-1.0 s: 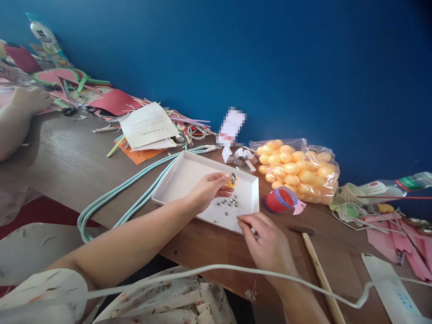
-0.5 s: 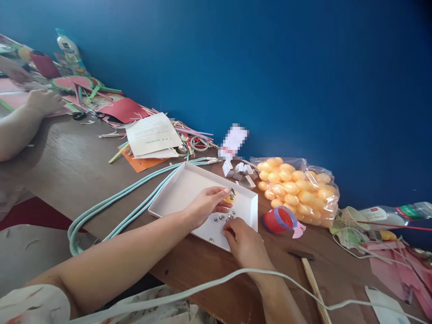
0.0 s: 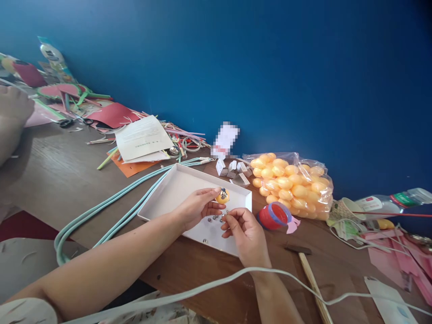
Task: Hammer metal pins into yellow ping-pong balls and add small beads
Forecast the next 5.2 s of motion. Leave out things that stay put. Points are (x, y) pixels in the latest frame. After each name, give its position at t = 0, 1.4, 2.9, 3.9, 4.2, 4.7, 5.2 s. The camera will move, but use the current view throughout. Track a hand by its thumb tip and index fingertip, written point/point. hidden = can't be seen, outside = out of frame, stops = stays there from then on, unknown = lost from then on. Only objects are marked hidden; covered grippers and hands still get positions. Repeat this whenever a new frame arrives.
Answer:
yellow ball with metal pins and beads: (222, 196) (225, 200) (227, 204) stops
left hand: (220, 187)/(225, 195) (224, 193)/(228, 195) (231, 204)/(234, 202) stops
right hand: (229, 215)/(227, 218) (243, 213)/(240, 208) (241, 211)/(239, 213) (237, 212)/(238, 212) stops

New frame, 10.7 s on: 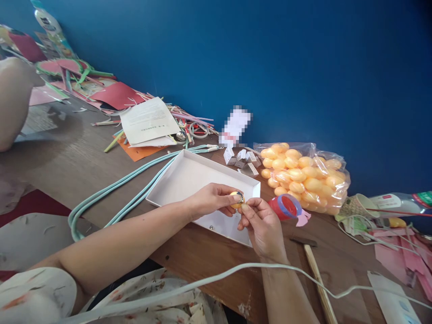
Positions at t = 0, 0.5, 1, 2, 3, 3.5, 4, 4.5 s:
left hand: (243, 196)/(246, 198) (245, 198)/(246, 205) (244, 193)/(246, 202) (243, 191)/(244, 204) (241, 194)/(244, 199) (241, 196)/(245, 204) (242, 198)/(246, 206) (245, 199)/(248, 207)
right hand: (244, 205)/(247, 205) (243, 205)/(247, 206) (252, 200)/(249, 204) (252, 201)/(249, 204) (249, 202)/(250, 201) stops

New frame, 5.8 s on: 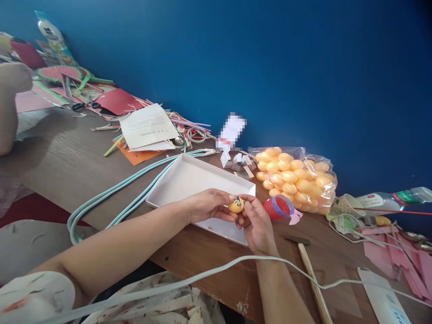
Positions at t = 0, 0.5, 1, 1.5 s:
yellow ball with metal pins and beads: (236, 205) (235, 202) (232, 205) (224, 182)
left hand: (238, 196)/(241, 208) (233, 192)/(238, 204) (232, 193)/(237, 206) (224, 173)/(227, 182)
right hand: (247, 202)/(241, 198) (239, 206)/(241, 198) (235, 211)/(237, 199) (243, 204)/(239, 201)

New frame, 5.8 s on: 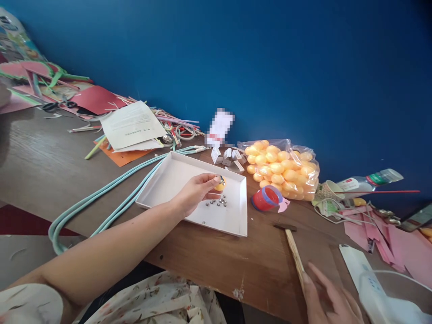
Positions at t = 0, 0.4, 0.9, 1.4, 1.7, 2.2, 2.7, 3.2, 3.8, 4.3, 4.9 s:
left hand: (222, 177)/(222, 181) (221, 175)/(219, 179) (220, 174)/(220, 179) (225, 180)/(224, 184) (226, 181)/(225, 185) (224, 180)/(225, 185) (228, 181)/(226, 185) stops
right hand: (300, 272)/(301, 258) (235, 206)/(231, 204) (228, 198)/(226, 200) (233, 192)/(234, 191) (230, 193)/(230, 192) (233, 193)/(235, 194) (230, 196)/(231, 195) (228, 195)/(230, 193) (228, 195)/(230, 195) stops

